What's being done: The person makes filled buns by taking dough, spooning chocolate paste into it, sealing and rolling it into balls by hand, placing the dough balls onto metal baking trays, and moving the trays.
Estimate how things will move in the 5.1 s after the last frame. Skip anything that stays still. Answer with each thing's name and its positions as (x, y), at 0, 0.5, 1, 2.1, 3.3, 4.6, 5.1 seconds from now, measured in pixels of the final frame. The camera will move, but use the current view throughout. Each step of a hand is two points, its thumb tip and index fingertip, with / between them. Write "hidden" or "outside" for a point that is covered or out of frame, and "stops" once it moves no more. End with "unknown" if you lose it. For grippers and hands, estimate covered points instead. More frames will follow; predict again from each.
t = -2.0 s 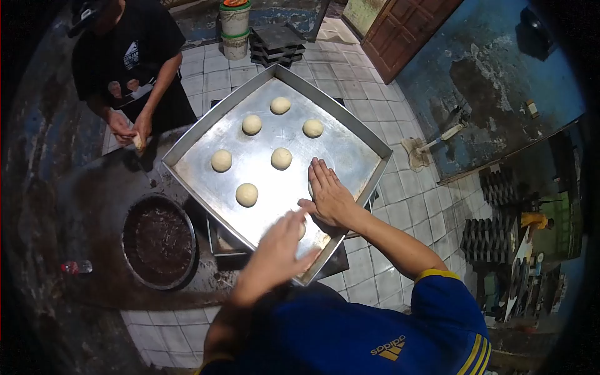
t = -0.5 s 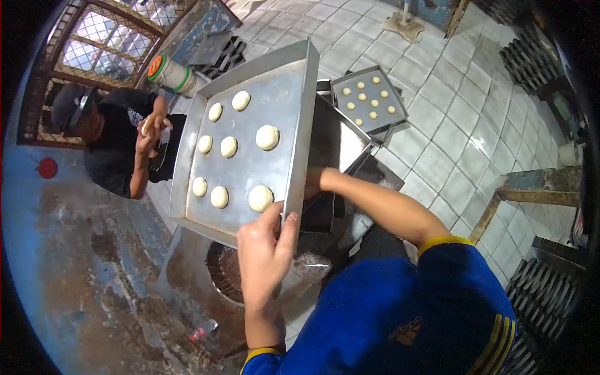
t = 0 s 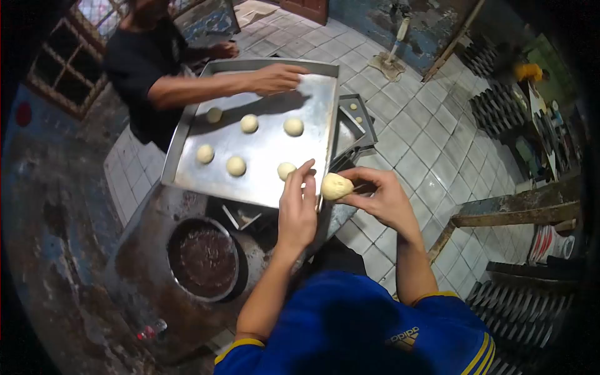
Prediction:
square metal baking tray: (255, 136) (238, 151) (238, 151) hidden hidden hidden hidden
pale dough ball: (336, 187) (179, 272) (163, 289) (198, 316) (189, 317) (187, 310) (184, 315)
metal spoon: hidden (278, 264) (278, 264) hidden (189, 310) hidden hidden
left hand: (311, 178)/(314, 167) (146, 280)/(172, 259) (147, 285)/(160, 283) (199, 314)/(195, 309) (194, 317)/(184, 312) (196, 319)/(191, 303) (181, 308)/(183, 299)
right hand: (342, 199)/(338, 179) (171, 273)/(180, 268) (150, 276)/(158, 278) (215, 256)/(211, 254) (184, 307)/(177, 310) (186, 310)/(183, 301) (186, 323)/(163, 308)

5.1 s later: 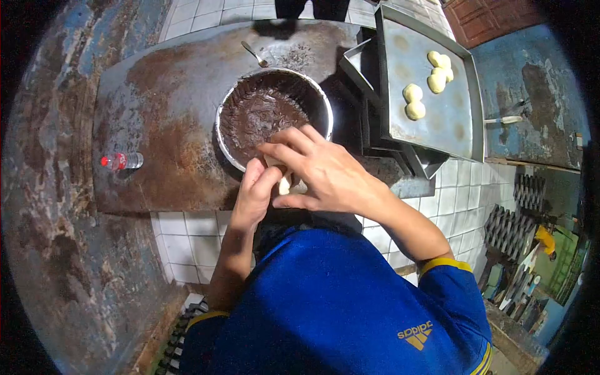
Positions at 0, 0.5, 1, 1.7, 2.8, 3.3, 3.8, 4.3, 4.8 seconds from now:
pale dough ball: (284, 178) (284, 174) (280, 161) (337, 159) (485, 141) (479, 138) (457, 133) (463, 131) (463, 131)
pale dough ball: (415, 111) (415, 111) (415, 111) (415, 111) (415, 111) (415, 111) (415, 111) (420, 117) (425, 126)
left hand: (280, 164)/(289, 154) (274, 164)/(283, 146) (281, 163)/(284, 147) (350, 148)/(347, 134) (514, 149)/(510, 118) (484, 141)/(486, 121) (435, 112)/(425, 85) (441, 89)/(436, 88) (429, 86)/(432, 91)
right hand: (284, 194)/(269, 148) (284, 197)/(280, 147) (288, 175)/(285, 134) (358, 194)/(361, 126) (501, 146)/(496, 133) (490, 145)/(490, 127) (459, 139)/(462, 115) (437, 117)/(425, 107) (453, 132)/(444, 117)

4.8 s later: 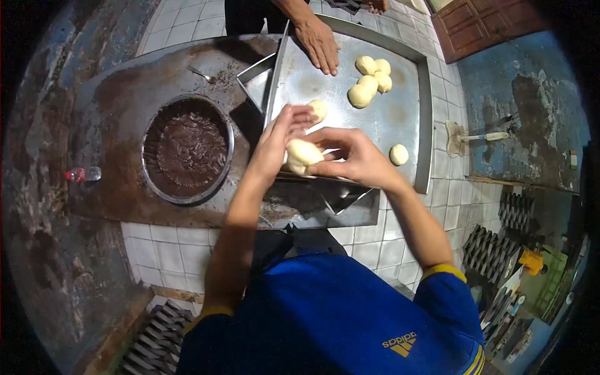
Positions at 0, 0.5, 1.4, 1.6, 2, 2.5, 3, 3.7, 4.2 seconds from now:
pale dough ball: (303, 156) (189, 158) (195, 210) (169, 204) (126, 208) (127, 211) (129, 206) (131, 195) (153, 199)
metal spoon: (265, 221) (265, 221) (255, 209) (253, 207) (183, 186) (185, 176) (172, 190) (136, 196) hidden
left hand: (285, 107)/(310, 110) (130, 138)/(163, 142) (189, 223)/(181, 194) (169, 214)/(157, 190) (127, 208)/(125, 200) (131, 214)/(125, 205) (134, 210)/(128, 199) (137, 199)/(129, 188) (155, 213)/(156, 194)
right hand: (313, 168)/(304, 146) (158, 150)/(166, 147) (167, 176)/(180, 181) (248, 217)/(258, 208) (185, 197)/(182, 185) (191, 177)/(189, 171) (174, 189)/(174, 192) (155, 210)/(137, 196) (179, 219)/(189, 191)

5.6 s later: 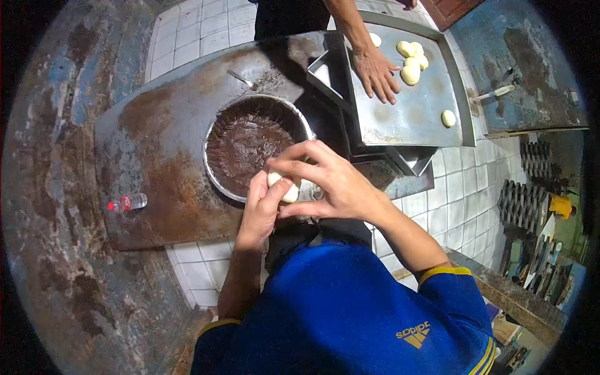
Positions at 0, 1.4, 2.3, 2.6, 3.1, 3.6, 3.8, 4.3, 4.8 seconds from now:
pale dough ball: (284, 186) (398, 118) (384, 114) stops
pale dough ball: (410, 74) (410, 74) (410, 74) (410, 74) (409, 70) (366, 118) (348, 125) (292, 185) (231, 211)
metal spoon: hidden hidden hidden hidden (339, 204) (339, 204) (339, 204) (330, 205) (320, 206)
left hand: (286, 175)/(289, 167) (419, 111)/(408, 87) (381, 114)/(361, 98) (383, 113)/(365, 98) (384, 115)/(371, 101) (348, 95)/(367, 111) (307, 102)/(348, 104) (287, 168)/(281, 152) (242, 215)/(229, 203)
right hand: (290, 202)/(278, 152) (437, 121)/(428, 93) (393, 94)/(373, 82) (405, 78)/(378, 81) (423, 70)/(417, 64) (384, 131)/(379, 115) (351, 99)/(349, 108) (260, 163)/(260, 175) (329, 212)/(328, 202)

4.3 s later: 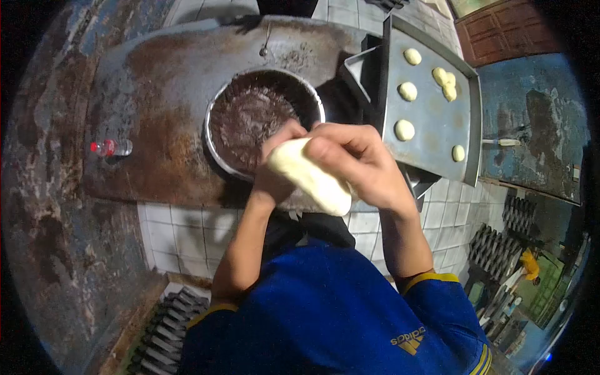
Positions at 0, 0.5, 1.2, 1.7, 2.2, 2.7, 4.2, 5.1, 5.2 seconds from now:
pale dough ball: (309, 175) (223, 181) (180, 188) (181, 185) (181, 183) (209, 166) (257, 180) (354, 182) (369, 172)
metal spoon: (320, 201) (311, 200) (268, 157) (254, 148) (261, 164) (211, 162) hidden hidden hidden
left hand: (311, 157)/(308, 137) (236, 191)/(225, 174) (192, 193)/(170, 183) (196, 191)/(177, 179) (193, 190)/(176, 179) (223, 167)/(211, 154) (264, 191)/(267, 171) (366, 173)/(363, 156) (385, 165)/(378, 147)
right hand: (311, 146)/(296, 158) (318, 209)/(321, 198) (277, 159)/(272, 154) (266, 150)/(260, 144) (270, 160)/(265, 160) (240, 167)/(217, 159) (259, 191)/(256, 157) (376, 206)/(380, 170) (399, 183)/(396, 162)

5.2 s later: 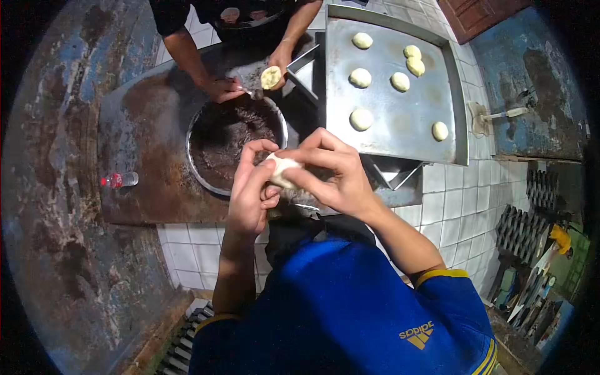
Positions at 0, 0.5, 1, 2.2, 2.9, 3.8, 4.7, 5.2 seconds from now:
pale dough ball: (283, 171) (380, 161) (392, 156) (406, 125) stops
pale dough ball: (415, 67) (415, 67) (415, 67) (415, 67) (436, 107) (467, 127) (242, 149) (207, 202)
left hand: (274, 162)/(275, 146) (438, 159)/(431, 133) (454, 145)/(439, 105) (394, 123)/(383, 101) (393, 124)/(385, 105) (464, 105)/(462, 105) (194, 119)/(220, 113) (213, 206)/(210, 194)
right hand: (291, 177)/(289, 156) (406, 153)/(408, 121) (432, 165)/(428, 163) (435, 64)/(430, 59) (443, 109)/(435, 106) (474, 138)/(472, 126) (217, 123)/(218, 136) (294, 207)/(298, 200)

